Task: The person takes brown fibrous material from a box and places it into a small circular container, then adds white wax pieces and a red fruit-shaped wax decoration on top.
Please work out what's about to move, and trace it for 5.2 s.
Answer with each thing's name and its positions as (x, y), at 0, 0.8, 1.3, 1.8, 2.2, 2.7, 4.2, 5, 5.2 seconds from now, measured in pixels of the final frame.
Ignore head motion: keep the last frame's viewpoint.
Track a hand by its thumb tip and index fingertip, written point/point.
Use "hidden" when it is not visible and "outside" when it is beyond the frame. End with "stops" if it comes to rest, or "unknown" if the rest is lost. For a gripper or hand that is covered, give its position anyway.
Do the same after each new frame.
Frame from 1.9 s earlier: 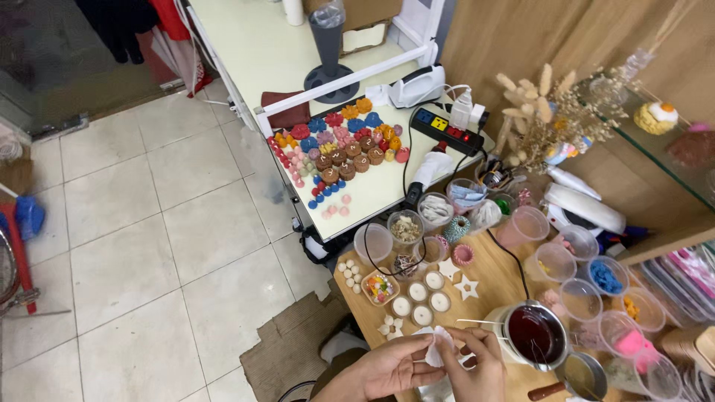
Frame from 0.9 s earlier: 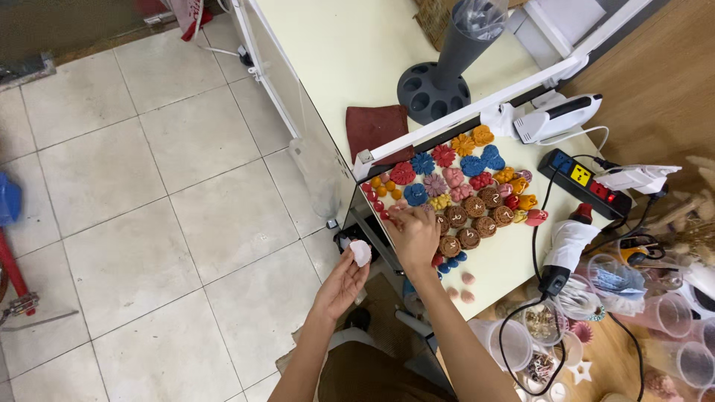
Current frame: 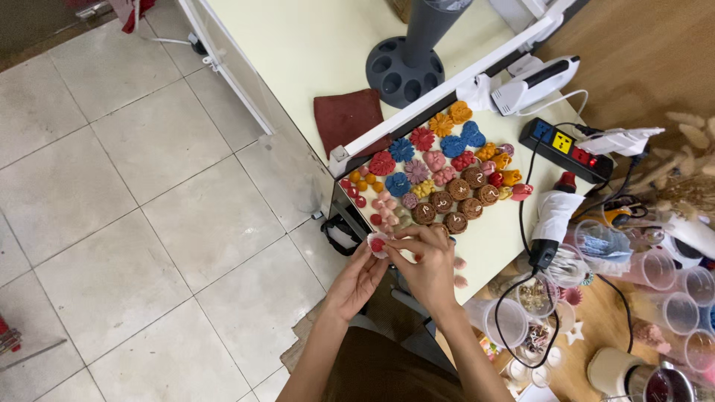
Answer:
small white paper liner: (378, 245) (523, 330) outside outside outside outside outside stops
red wax berry: (378, 245) (524, 328) outside outside outside outside outside stops
left hand: (367, 249)/(377, 236) (504, 320)/(514, 312) outside outside outside outside outside outside outside
right hand: (388, 250)/(389, 240) (561, 356)/(564, 343) outside outside outside outside outside outside outside

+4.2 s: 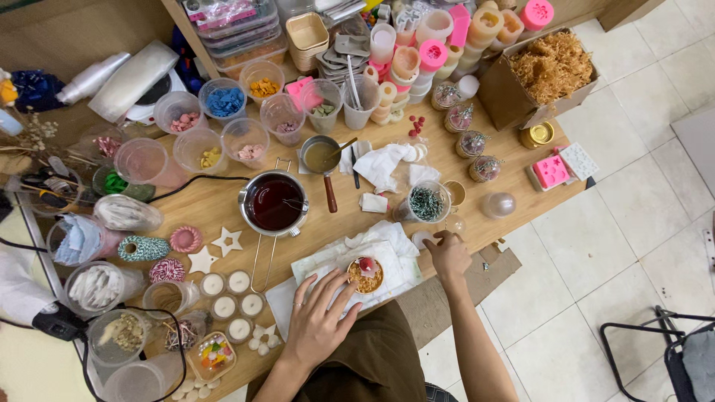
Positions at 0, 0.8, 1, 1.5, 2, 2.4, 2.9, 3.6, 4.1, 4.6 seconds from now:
small white paper liner: (423, 240) (434, 240) (463, 253) (212, 401) outside outside outside outside (320, 321) (378, 331)
red wax berry: hidden hidden hidden hidden hidden hidden outside outside (325, 321) (381, 332)
left hand: (358, 306)/(352, 283) (343, 298)/(334, 274) (322, 297)/(316, 279) (206, 389)/(232, 357) outside outside outside outside (315, 316)/(321, 301) (367, 327)/(377, 318)
right hand: (425, 242)/(437, 237) (441, 239)/(446, 232) (468, 248)/(474, 248) (201, 401)/(191, 385) outside outside outside outside (318, 336)/(309, 312) (377, 343)/(373, 318)

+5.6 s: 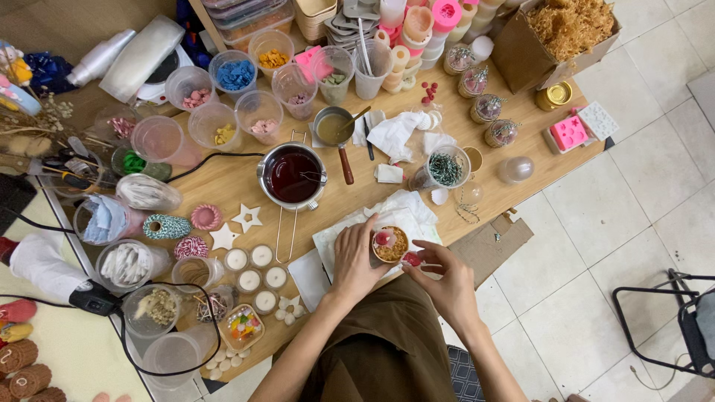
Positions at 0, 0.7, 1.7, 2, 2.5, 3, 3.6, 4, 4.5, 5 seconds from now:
small white paper liner: (411, 259) (391, 256) stops
red wax berry: (412, 259) (390, 256) stops
small white paper liner: (439, 195) (439, 195) (439, 195) (439, 195) (462, 213) (301, 308) outside outside outside outside
left hand: (393, 265)/(373, 213) (382, 270)/(377, 224) (379, 268)/(366, 226) (401, 271)/(378, 215) (387, 280)/(354, 230) (281, 319)/(293, 285) outside outside outside outside
right hand: (408, 269)/(416, 243) (387, 265)/(391, 248) (461, 211)/(462, 204) (445, 197)/(453, 192) (468, 213)/(470, 211) (310, 300)/(301, 282) outside outside outside outside

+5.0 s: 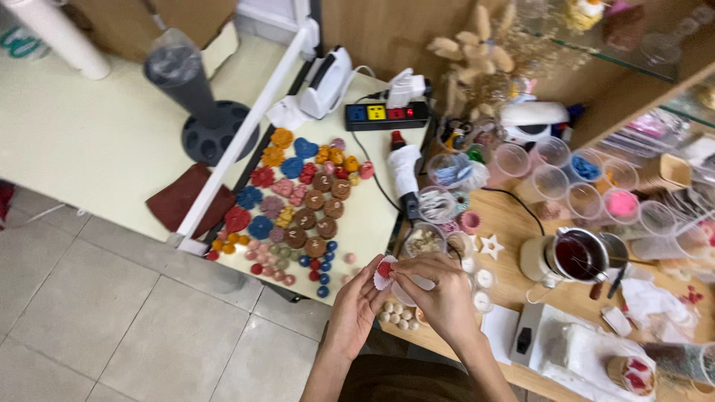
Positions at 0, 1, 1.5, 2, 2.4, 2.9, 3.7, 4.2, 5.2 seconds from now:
small white paper liner: (384, 272) outside outside outside outside outside (680, 393) (681, 391) (677, 386)
red wax berry: (384, 269) outside outside outside outside outside (672, 392) (675, 390) (677, 386)
small round tin of brown fibre: (631, 375) (631, 375) (631, 375) (631, 375) (646, 395) (653, 401) (651, 396) (657, 394) (664, 387)
left hand: (363, 271)/(382, 261) (680, 398)/(678, 394) outside outside (630, 400)/outside (640, 397)/(669, 399) (640, 399)/(659, 400) (636, 390)/(671, 391) (633, 359)/(629, 335)
right hand: (397, 277)/(396, 267) outside outside outside outside outside outside outside (687, 346)/outside

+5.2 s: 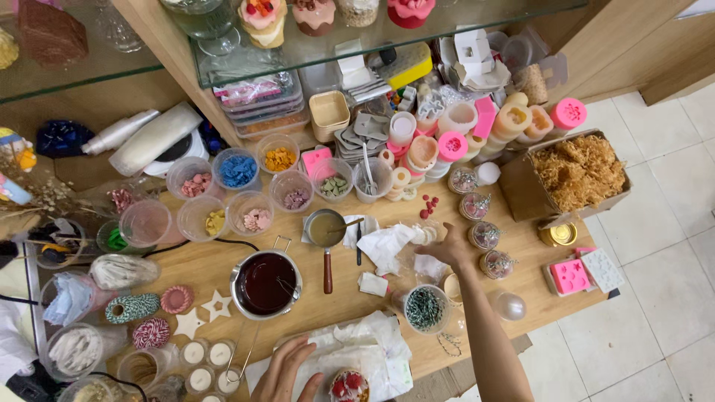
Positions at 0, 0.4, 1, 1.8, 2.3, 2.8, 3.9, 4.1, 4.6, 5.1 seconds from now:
clear plastic bag of paper liners: (426, 237) (442, 237) outside outside outside outside outside outside outside outside
left hand: (321, 373)/(311, 346) (317, 359)/(307, 334) outside/(396, 372) outside outside outside outside outside outside outside
right hand: (420, 249)/(449, 222) (455, 235)/(459, 222) outside/(400, 362) outside outside outside outside outside outside outside

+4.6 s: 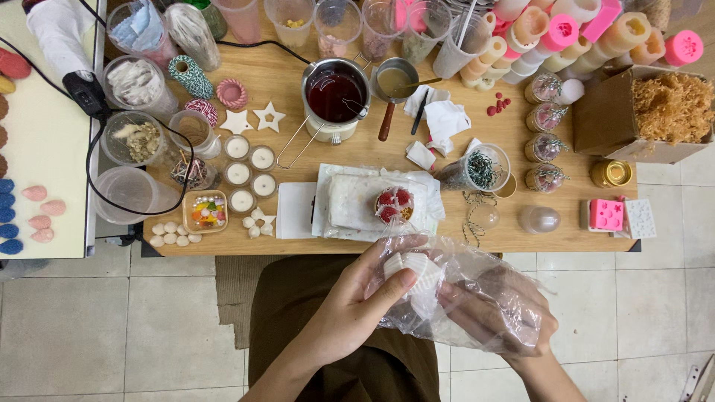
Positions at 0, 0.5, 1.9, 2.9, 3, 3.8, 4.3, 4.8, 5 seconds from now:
clear plastic bag of paper liners: (452, 290) (452, 292) (439, 281) (427, 260) (433, 263) (448, 239) (555, 73) (498, 122) (498, 122)
small stack of white paper liners: hidden hidden (428, 288) (511, 301) (544, 309) (547, 225) (597, 63) (541, 134) (515, 150)
left hand: (410, 274)/(423, 244) (410, 275)/(423, 245) (403, 269)/(412, 242) (364, 230)/(387, 217) (364, 227)/(393, 216) (419, 276)/(412, 203) (353, 246)/(358, 215) (353, 244)/(359, 219) (360, 244)/(366, 219)
right hand: (443, 294)/(448, 284) (440, 297)/(454, 288) (425, 286)/(440, 270) (495, 289)/(507, 272) (520, 286)/(521, 274) (534, 224)/(524, 204) (596, 64)/(595, 58) (543, 127)/(534, 121) (514, 151)/(512, 150)

